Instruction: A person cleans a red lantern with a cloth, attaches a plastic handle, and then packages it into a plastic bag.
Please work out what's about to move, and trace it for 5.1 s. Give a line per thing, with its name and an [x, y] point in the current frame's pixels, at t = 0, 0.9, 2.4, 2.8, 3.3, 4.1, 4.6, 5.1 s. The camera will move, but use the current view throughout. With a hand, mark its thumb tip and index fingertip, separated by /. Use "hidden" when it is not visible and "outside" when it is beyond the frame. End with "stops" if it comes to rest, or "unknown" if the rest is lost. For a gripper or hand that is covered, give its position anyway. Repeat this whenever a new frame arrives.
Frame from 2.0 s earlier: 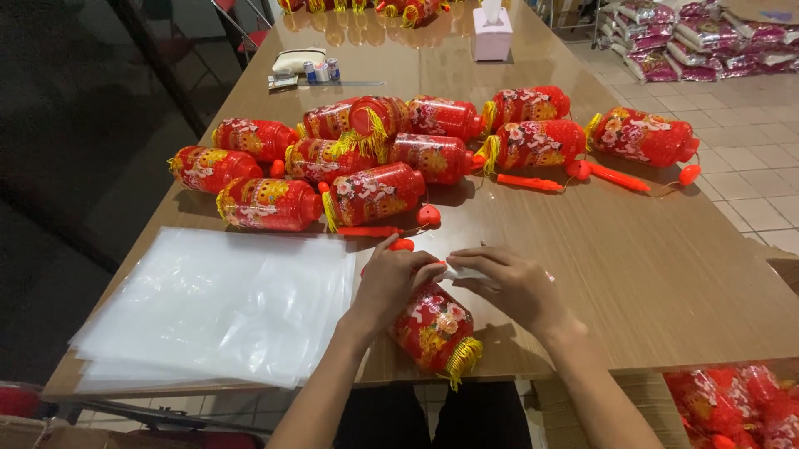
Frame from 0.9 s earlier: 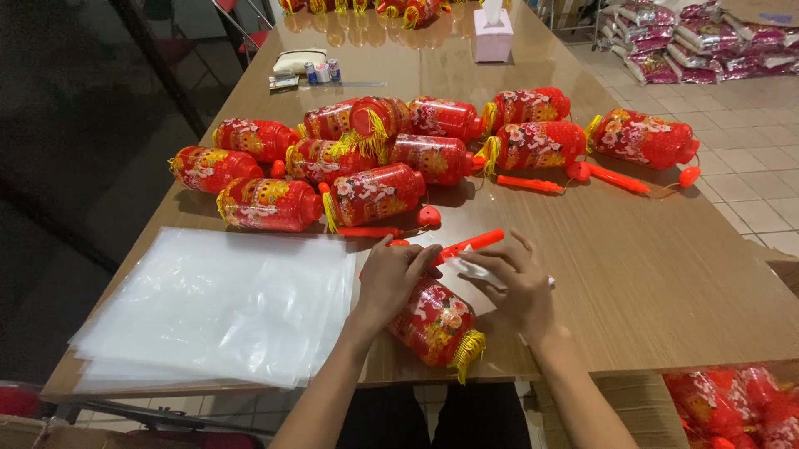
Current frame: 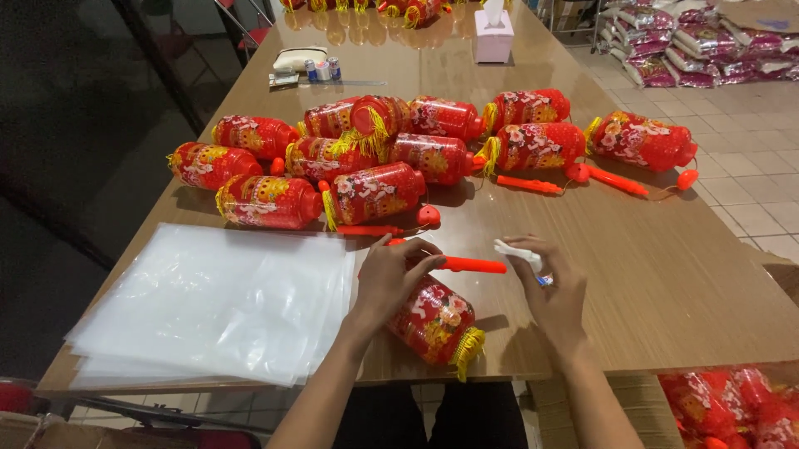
red lantern with yellow tassel: [428, 318] [423, 316] [406, 319] [402, 318] [402, 318] [408, 318] [410, 318] [394, 296]
red plastic lantern handle: [467, 264] [458, 268] [465, 271] [462, 265] [460, 266] [465, 270] [486, 268] [462, 259]
folded white tissue: [519, 254] [574, 250] [587, 256] stops
left hand: [439, 257]/[438, 251] [436, 267]/[429, 252] [439, 276]/[423, 266] [431, 273]/[417, 269] [434, 275]/[419, 263] [439, 271]/[425, 266] [446, 276]/[443, 243] [463, 276]/[461, 254]
right hand: [510, 254]/[511, 248] [572, 242]/[579, 237] [484, 264]/[471, 268] [464, 278]/[473, 237] [459, 279]/[459, 243] [460, 274]/[455, 259] [472, 274]/[493, 266] [459, 271]/[472, 255]

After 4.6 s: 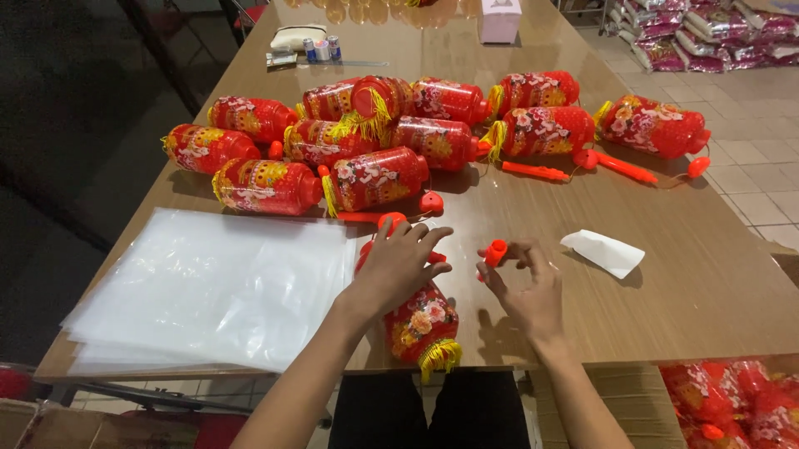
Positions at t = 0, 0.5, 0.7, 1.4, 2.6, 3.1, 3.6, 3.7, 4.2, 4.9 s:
red lantern with yellow tassel: [415, 311] [399, 290] stops
red plastic lantern handle: [492, 258] [467, 250] [454, 260] [458, 326] [445, 290] [422, 277] [426, 280] [430, 285] [444, 301] [511, 252]
blue and white battery: [544, 266] [544, 266] [544, 266] [529, 262] [482, 266] hidden hidden hidden hidden hidden
blue and white battery: [550, 257] [550, 257] [550, 257] [550, 257] [550, 257] [575, 237] [534, 228] [521, 241] [495, 276] [541, 227]
left hand: [450, 266]/[448, 232] [468, 267]/[466, 243] [468, 268]/[470, 251] [473, 330]/[473, 309] [465, 295]/[459, 266] [437, 282]/[437, 271] [440, 284]/[437, 266] [447, 288]/[442, 269] [469, 306]/[462, 281] [500, 290]/[473, 211]
right hand: [477, 264]/[499, 257] [464, 262]/[479, 245] [506, 253]/[511, 237] [535, 269]/[533, 260] [480, 275]/[485, 255] [557, 235]/[561, 219] [537, 231]/[539, 220] [530, 242]/[534, 232] [493, 289]/[507, 268] [532, 239]/[510, 234]

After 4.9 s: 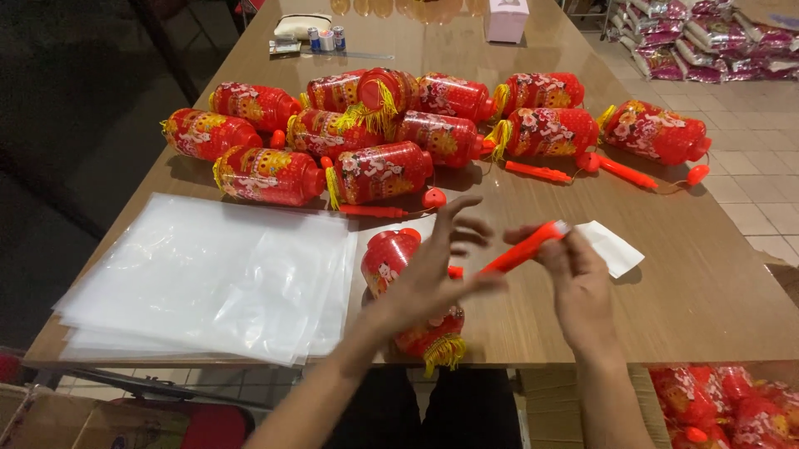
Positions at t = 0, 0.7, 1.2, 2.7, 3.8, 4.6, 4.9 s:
red lantern with yellow tassel: [407, 289] [416, 293] [410, 296] [416, 301] stops
red plastic lantern handle: [519, 252] [514, 251] [509, 253] [495, 255] [497, 256] [491, 259] [490, 256]
blue and white battery: [559, 228] [512, 226] [481, 239] hidden hidden hidden hidden
left hand: [508, 290]/[483, 210] [454, 253]/[461, 242] [464, 237]/[471, 221] [466, 257]/[470, 235] [465, 257]/[472, 237] [463, 257]/[467, 247] [465, 259]/[470, 240]
right hand: [542, 240]/[518, 234] [502, 250]/[502, 226] [488, 259]/[496, 236] [479, 269]/[488, 250] [487, 259]/[487, 244] [497, 257]/[490, 257] [485, 260]/[487, 252]

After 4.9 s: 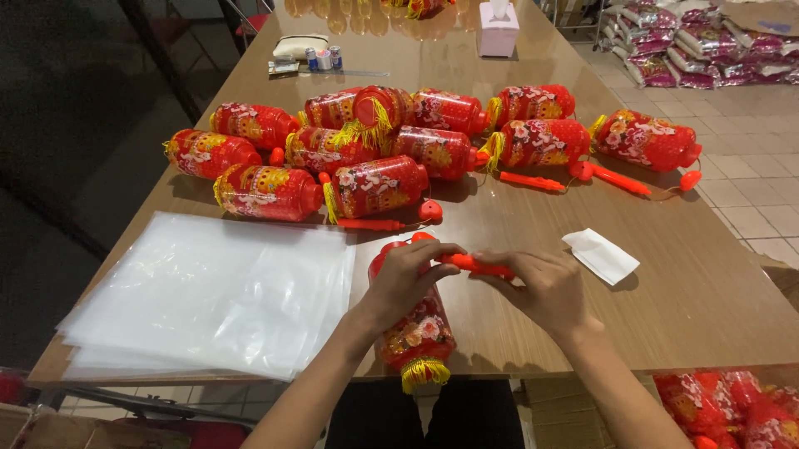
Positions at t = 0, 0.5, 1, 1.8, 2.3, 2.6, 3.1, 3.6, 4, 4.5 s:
red plastic lantern handle: [483, 266] [483, 268] [485, 264] [490, 265] [490, 265] [496, 275] [501, 259] [505, 268] [501, 268] [499, 263]
left hand: [459, 269]/[463, 250] [459, 273]/[462, 253] [455, 266]/[455, 249] [457, 266]/[456, 247] [457, 265]/[459, 248] [453, 274]/[466, 265] [471, 266]/[468, 242] [478, 273]/[475, 248] [475, 273]/[477, 250] [439, 254]/[389, 211]
right hand: [478, 269]/[480, 261] [467, 284]/[478, 248] [478, 276]/[489, 254] [486, 276]/[493, 255] [483, 271]/[488, 259] [508, 247]/[516, 290] [499, 265]/[502, 252] [500, 272]/[498, 285] [486, 269]/[492, 287] [494, 269]/[497, 279]

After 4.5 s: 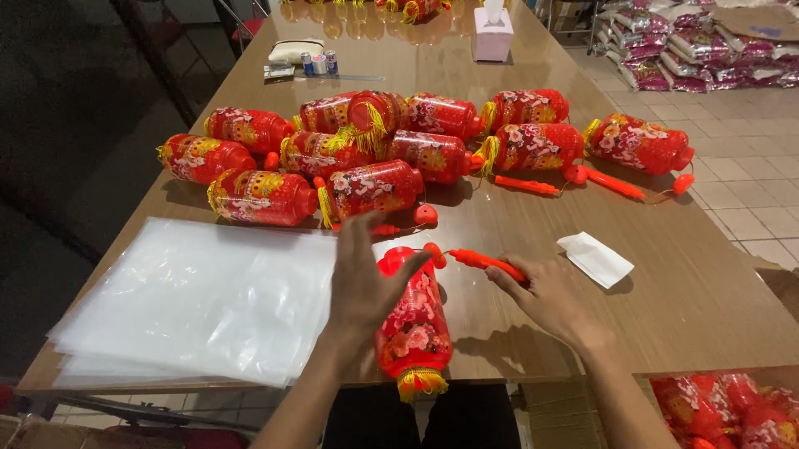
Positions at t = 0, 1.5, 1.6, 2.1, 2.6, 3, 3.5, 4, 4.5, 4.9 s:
red lantern with yellow tassel: [412, 314] [393, 284] [394, 284] [393, 284] [390, 284] [390, 283] [392, 282] [391, 275] stops
left hand: [434, 257]/[383, 214] [353, 284]/[396, 275] [351, 284]/[395, 276] [351, 284]/[390, 274] [352, 284]/[391, 273] [347, 284]/[388, 274] [348, 281]/[388, 273] [351, 283]/[385, 276] [342, 274]/[390, 270] [344, 273]/[392, 271]
right hand: [489, 272]/[492, 281] [498, 276]/[478, 287] stops

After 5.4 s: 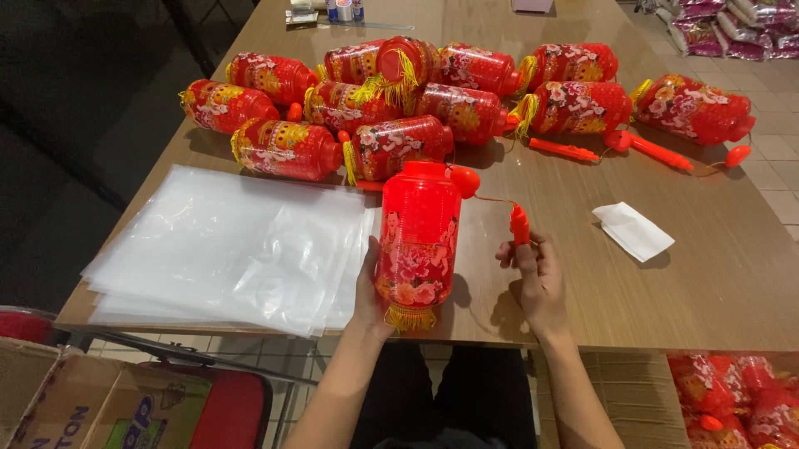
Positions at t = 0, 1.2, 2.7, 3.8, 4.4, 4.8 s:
red lantern with yellow tassel: [418, 237] [422, 237] [395, 238] stops
red plastic lantern handle: [521, 234] [519, 244] [508, 266] [504, 260] stops
left hand: [374, 234]/[420, 235] [379, 234]/[421, 238] [486, 280]/[468, 256] [481, 276]/[464, 253] [479, 270]/[463, 251] [479, 269]/[461, 252]
right hand: [524, 243]/[511, 234] [524, 248]/[499, 250] [502, 277]/[492, 257] [504, 268]/[501, 253] [505, 269]/[510, 255] [508, 260]/[502, 250]

